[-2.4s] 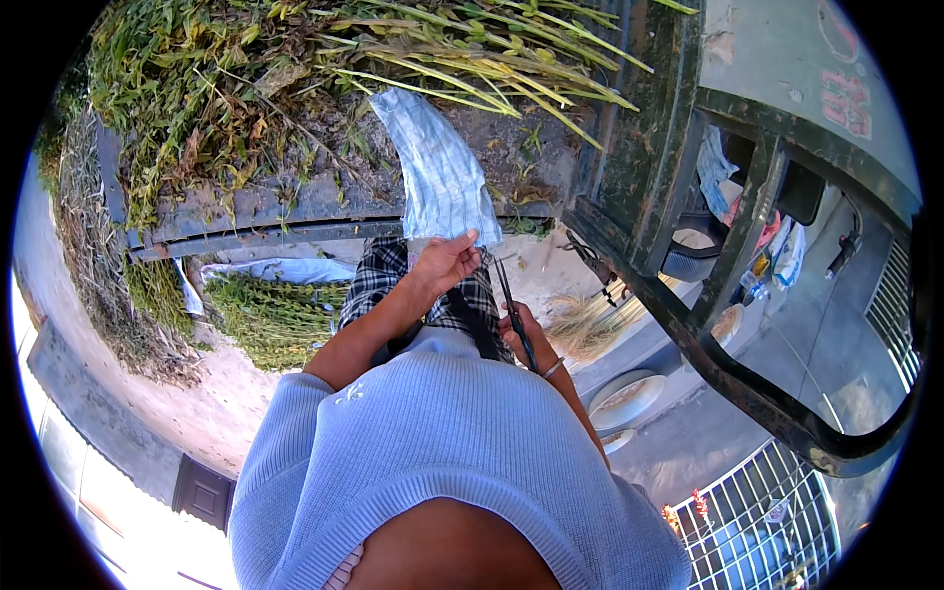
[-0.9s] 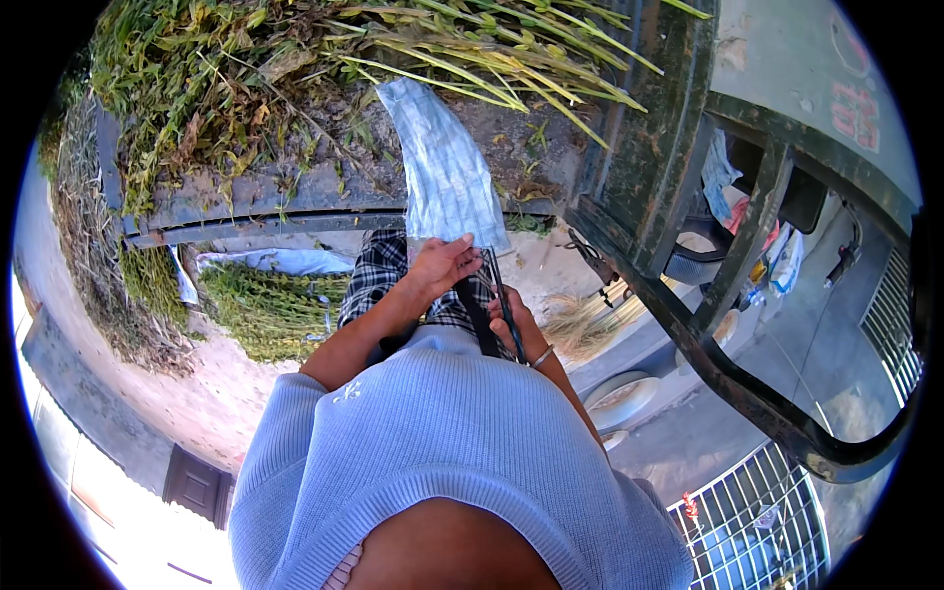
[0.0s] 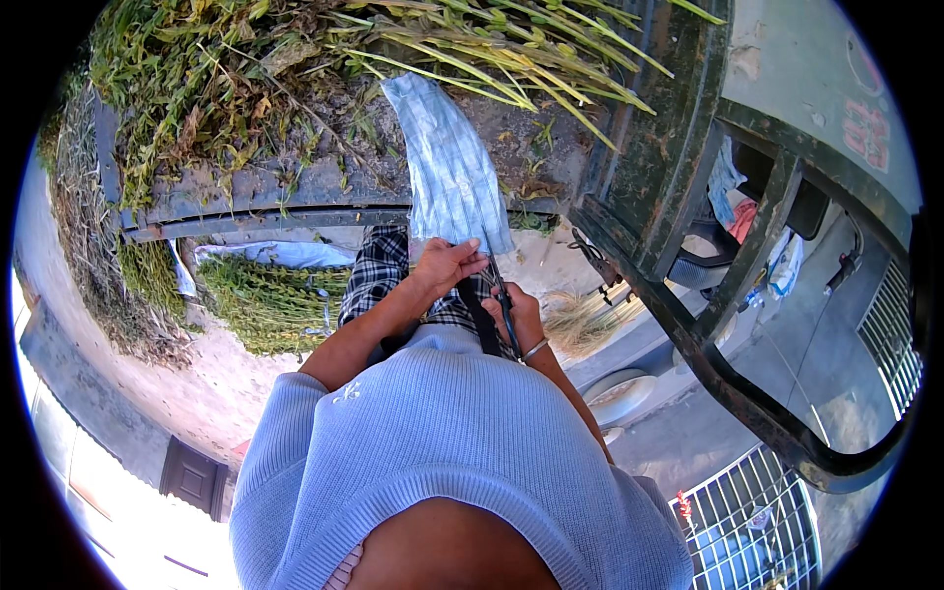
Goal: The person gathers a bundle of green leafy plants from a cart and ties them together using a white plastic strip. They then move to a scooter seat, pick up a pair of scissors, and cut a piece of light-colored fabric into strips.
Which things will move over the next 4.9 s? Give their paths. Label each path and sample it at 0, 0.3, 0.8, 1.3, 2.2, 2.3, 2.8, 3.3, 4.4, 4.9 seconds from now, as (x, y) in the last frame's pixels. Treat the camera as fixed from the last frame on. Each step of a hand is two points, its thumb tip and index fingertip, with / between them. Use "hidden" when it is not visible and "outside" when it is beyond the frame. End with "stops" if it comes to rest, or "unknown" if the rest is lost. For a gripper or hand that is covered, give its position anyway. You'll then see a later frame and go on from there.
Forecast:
black metal scissors: (503, 296) (502, 294) (493, 296) (492, 308) (488, 297) (485, 292) (486, 293) (490, 298) (474, 290) (476, 292)
left hand: (474, 240)/(475, 245) (464, 237)/(467, 240) (464, 239)/(467, 243) (463, 243)/(460, 246) (461, 244)/(461, 250) (461, 244)/(461, 250) (461, 243)/(461, 249) (449, 238)/(451, 237) stops
right hand: (482, 300)/(497, 291) (480, 303)/(498, 290) (470, 316)/(488, 276) (475, 333)/(488, 295) (463, 305)/(478, 279) (465, 311)/(479, 278) (465, 300)/(480, 286) (466, 304)/(482, 288) (453, 303)/(467, 279) (456, 304)/(469, 282)

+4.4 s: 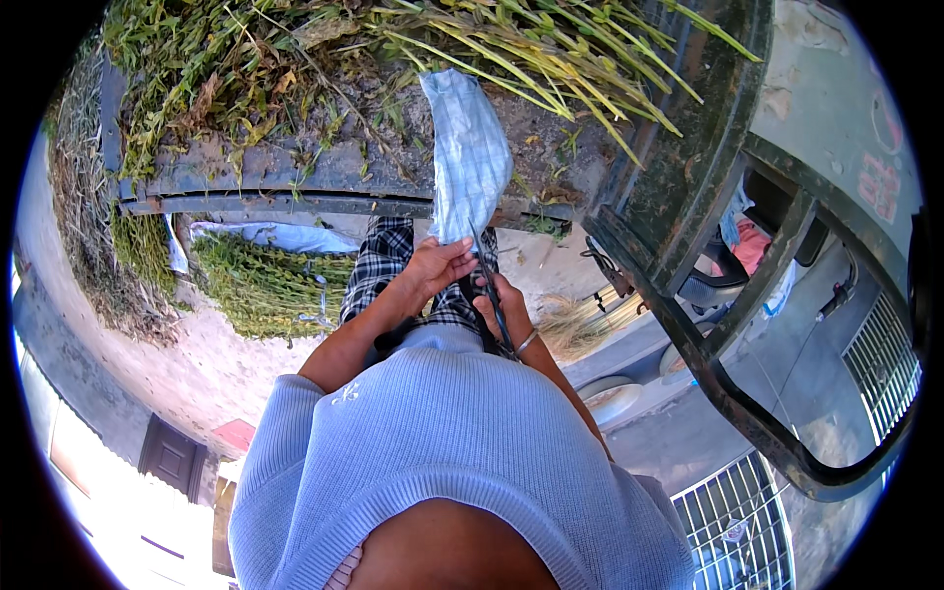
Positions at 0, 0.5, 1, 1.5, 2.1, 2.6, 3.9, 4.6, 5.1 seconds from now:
right hand: (471, 303)/(482, 279) (474, 304)/(485, 282) (477, 311)/(485, 286) (475, 308)/(484, 291) (479, 295)/(480, 277) (479, 295)/(485, 281) (475, 323)/(467, 294) (464, 305)/(469, 283) (467, 308)/(469, 275)

